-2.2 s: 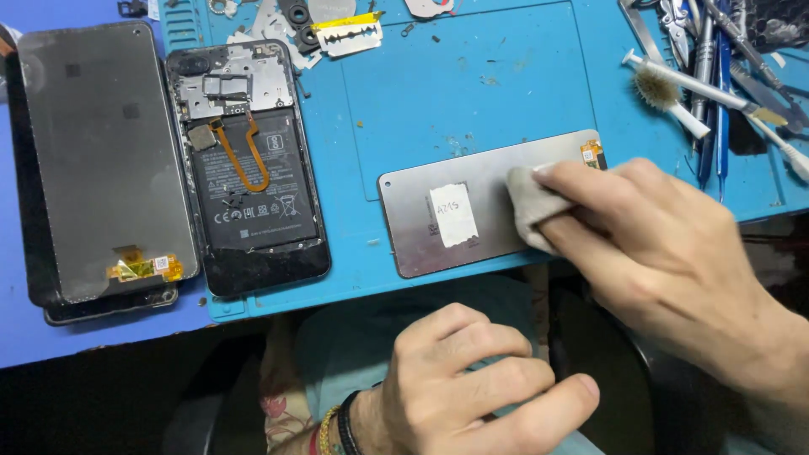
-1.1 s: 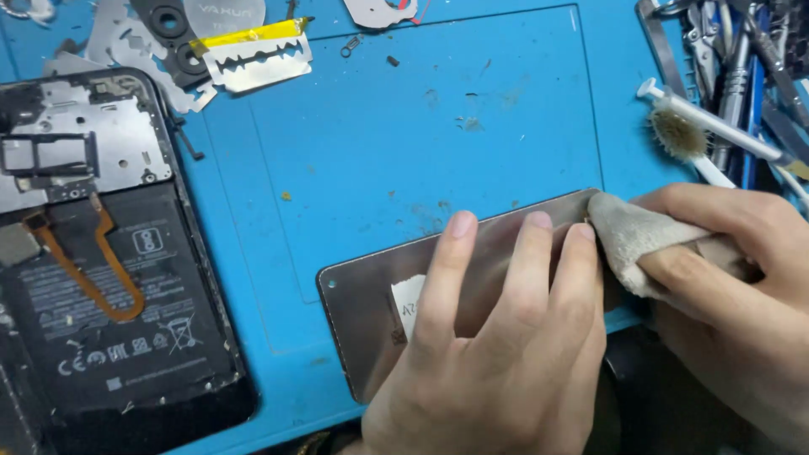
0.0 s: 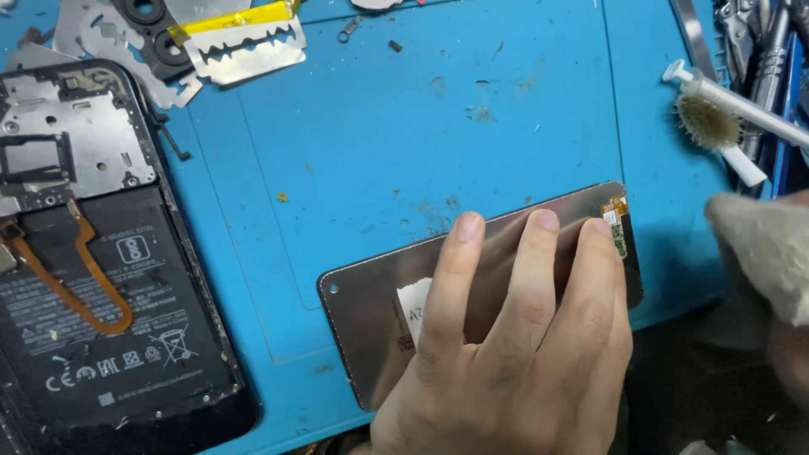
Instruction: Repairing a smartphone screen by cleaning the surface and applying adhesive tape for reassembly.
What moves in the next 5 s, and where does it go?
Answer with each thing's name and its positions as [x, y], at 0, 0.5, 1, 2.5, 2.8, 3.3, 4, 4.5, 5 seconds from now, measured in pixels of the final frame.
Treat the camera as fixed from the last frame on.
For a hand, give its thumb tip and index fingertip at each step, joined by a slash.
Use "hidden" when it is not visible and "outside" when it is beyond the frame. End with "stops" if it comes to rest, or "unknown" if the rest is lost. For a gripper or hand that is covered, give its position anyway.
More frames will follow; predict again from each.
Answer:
grey cleaning cloth: [765, 250] [652, 233] [662, 229] [663, 223] [697, 223] [668, 224] [667, 225] [678, 229] [664, 227]
left hand: [616, 258]/[606, 257] [619, 284]/[601, 259] [621, 279]/[603, 269] [618, 280]/[604, 269] [622, 268]/[607, 264] [622, 285]/[608, 262] [620, 289]/[612, 261] [623, 277]/[614, 260] [613, 295]/[604, 274]
right hand: [706, 293]/[670, 242] [656, 259]/[639, 218] [666, 262]/[665, 206] [674, 263]/[637, 244] [717, 252]/[665, 224] [677, 258]/[640, 244] [666, 249]/[650, 234] [698, 268]/[641, 242] [674, 274]/[612, 234]

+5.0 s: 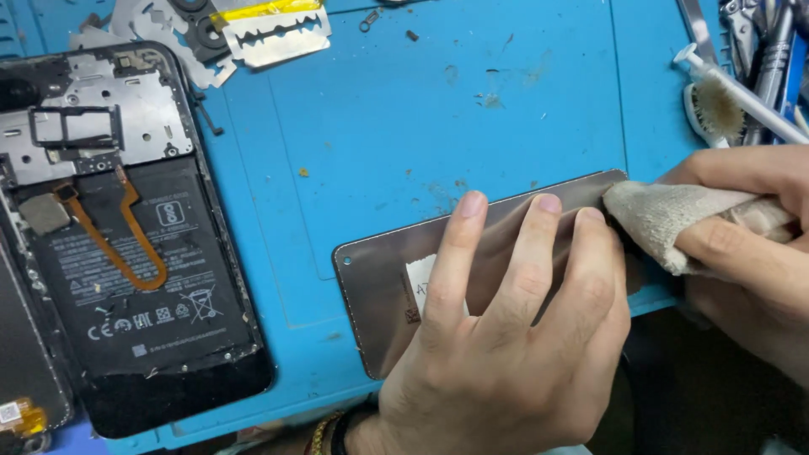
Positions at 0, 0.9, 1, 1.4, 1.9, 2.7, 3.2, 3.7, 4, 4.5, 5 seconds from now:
grey cleaning cloth: [666, 220] [758, 242] [769, 244] [660, 236] [664, 284] [643, 243] [637, 260] [684, 249] [642, 262] [634, 237] [703, 208]
left hand: [609, 269]/[603, 254] [616, 253]/[603, 254] [618, 255]/[604, 257] [625, 296]/[609, 256] [624, 301]/[598, 284] [652, 351]/[589, 302] [654, 338]/[593, 302] [631, 311]/[592, 307] [640, 334]/[598, 302] [635, 326]/[592, 305] [634, 312]/[591, 311]

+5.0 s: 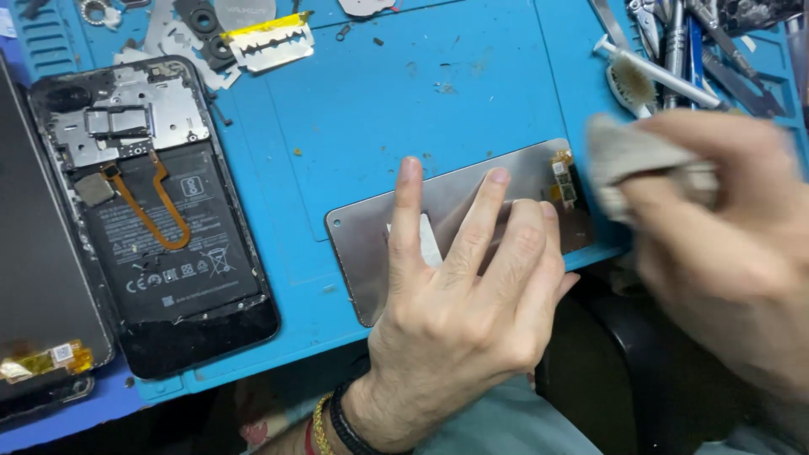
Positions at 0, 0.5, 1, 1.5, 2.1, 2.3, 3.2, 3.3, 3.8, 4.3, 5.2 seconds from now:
grey cleaning cloth: [632, 162] [606, 242] [659, 243] [626, 267] [657, 242] [618, 232] [659, 244] [661, 240] [604, 215] [604, 221] [645, 267]
left hand: [563, 228]/[536, 239] [586, 248]/[550, 216] [601, 261]/[552, 216] [610, 266]/[556, 214] [592, 251]/[551, 223] [600, 264]/[557, 207] [561, 208]/[558, 193] [560, 206]/[557, 192] [566, 221]/[555, 192] [566, 216]/[559, 194] [619, 226]/[588, 203]
right hand: [670, 190]/[648, 166] [640, 253]/[604, 237] [681, 270]/[648, 244] [648, 302]/[631, 271] [672, 275]/[640, 251] [631, 257]/[607, 226] [661, 256]/[640, 235] [658, 257]/[639, 236] [623, 234]/[595, 207] [625, 273]/[614, 238] [657, 276]/[649, 273]

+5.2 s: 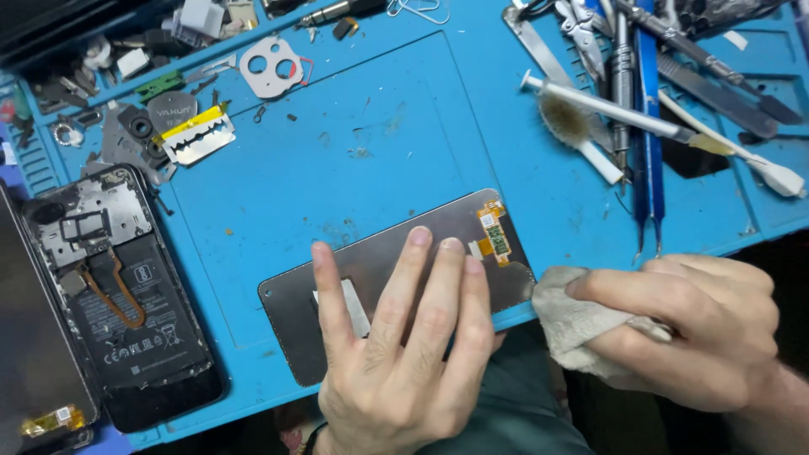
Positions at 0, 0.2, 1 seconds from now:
grey cleaning cloth: [578, 324] [592, 325] outside
left hand: [488, 308]/[481, 271] [534, 367]/[486, 299] [444, 362]/[307, 294]
right hand: [585, 337]/[588, 328] [592, 347]/[598, 324] [724, 13]/outside

